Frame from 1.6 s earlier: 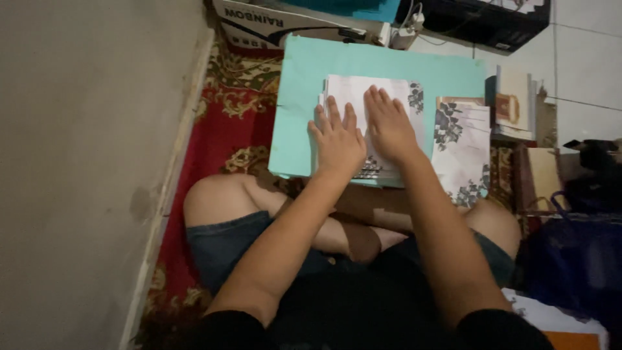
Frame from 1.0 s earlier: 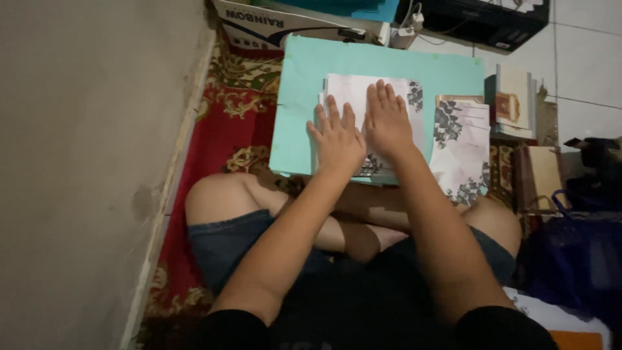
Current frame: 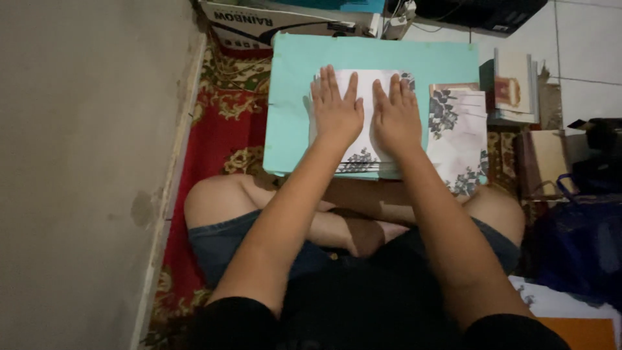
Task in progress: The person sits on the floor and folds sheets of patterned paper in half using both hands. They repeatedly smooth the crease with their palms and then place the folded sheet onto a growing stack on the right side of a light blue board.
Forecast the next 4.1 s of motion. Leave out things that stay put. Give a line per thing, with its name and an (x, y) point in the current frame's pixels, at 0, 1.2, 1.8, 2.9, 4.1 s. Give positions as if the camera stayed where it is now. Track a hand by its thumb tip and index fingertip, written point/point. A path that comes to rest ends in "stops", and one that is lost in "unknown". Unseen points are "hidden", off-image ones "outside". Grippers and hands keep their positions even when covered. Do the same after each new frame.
white floral folded sheet: (457, 153) (457, 153) (457, 153) (451, 155) (390, 92)
left hand: (362, 102)/(355, 78) (371, 96)/(367, 71) (366, 128)/(366, 102) (365, 131)/(366, 104) (345, 108)/(320, 77)
right hand: (377, 106)/(377, 82) (375, 102)/(375, 81) (399, 149)/(402, 133) (419, 182)/(442, 169) (438, 146)/(441, 149)

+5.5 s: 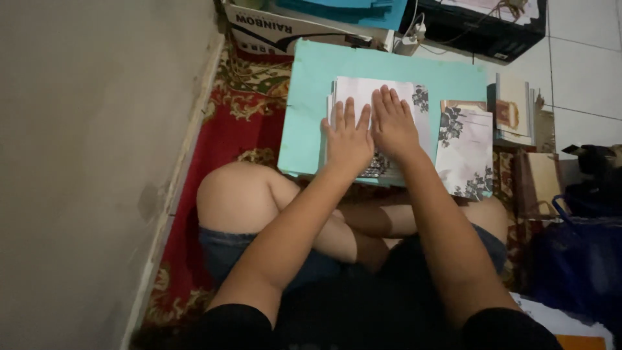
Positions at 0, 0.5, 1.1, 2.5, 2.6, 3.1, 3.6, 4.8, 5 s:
white floral folded sheet: (465, 158) (465, 158) (465, 158) (465, 158) (465, 158) (467, 166) (465, 166) (395, 116) (380, 121)
left hand: (369, 132)/(367, 107) (368, 134)/(365, 107) (369, 131)/(361, 106) (375, 141)/(380, 115) (376, 141)/(380, 116) (377, 143)/(381, 117) (377, 143)/(381, 118) (323, 99)/(327, 87) (352, 112)/(337, 90)
right hand: (372, 119)/(375, 96) (372, 121)/(374, 96) (394, 121)/(395, 97) (413, 126)/(413, 116) (431, 151)/(432, 144) (438, 191)/(455, 182) (432, 198)/(455, 182) (440, 139)/(444, 126) (430, 145)/(434, 130)

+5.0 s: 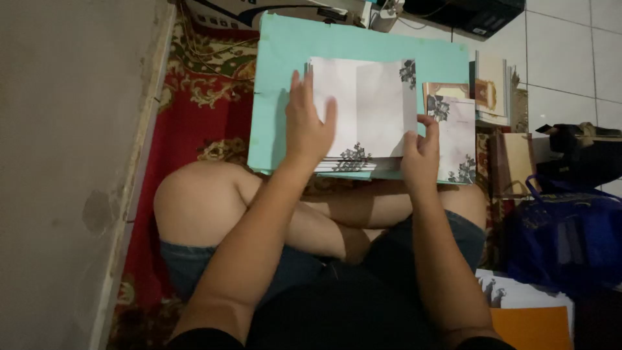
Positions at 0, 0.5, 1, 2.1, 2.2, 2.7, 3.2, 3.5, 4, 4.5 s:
left hand: (331, 101)/(313, 76) (347, 122)/(332, 91) (345, 121)/(331, 92) (362, 107)/(357, 78) (363, 91)/(361, 64) (357, 126)/(360, 97) (360, 131)/(362, 101) (362, 99)/(362, 72) (361, 111)/(362, 82) (361, 113)/(362, 86)
right hand: (415, 135)/(419, 119) (361, 148)/(372, 127) (354, 141)/(352, 112) (370, 95)/(369, 71) (370, 94)/(369, 71) (370, 99)/(367, 72) stops

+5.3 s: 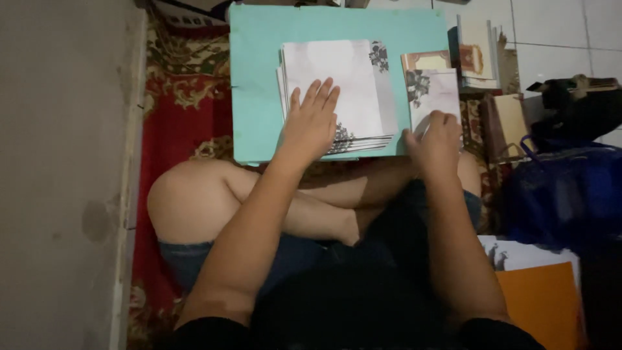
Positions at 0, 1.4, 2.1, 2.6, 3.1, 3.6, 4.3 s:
white floral folded sheet: (434, 111) (438, 58) (336, 93) stops
left hand: (334, 118)/(338, 91) (315, 102)/(321, 77) (326, 103)/(308, 72) (324, 99)/(306, 70) (323, 98)/(307, 69) (321, 99)/(308, 70) (308, 108)/(284, 70)
right hand: (408, 134)/(433, 121) (497, 83)/(495, 78) (375, 116)/(390, 88) (337, 105)/(331, 76) (329, 84)/(326, 49) (335, 88)/(330, 57) (392, 108)/(395, 91)

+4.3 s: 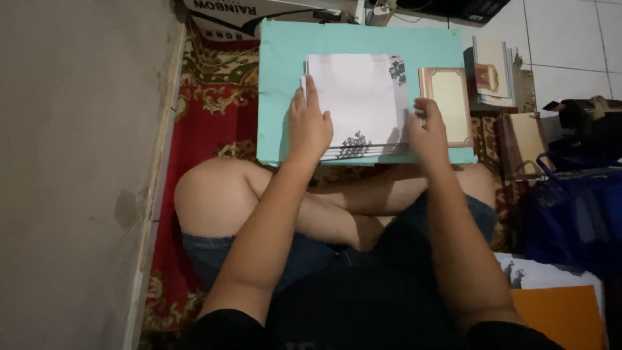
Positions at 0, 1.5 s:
stack of white floral sheets: (356, 107) (358, 123)
white floral folded sheet: (357, 101) (360, 119)
left hand: (328, 115)/(308, 80) (319, 106)/(310, 111)
right hand: (408, 117)/(411, 102) (388, 125)/(413, 105)

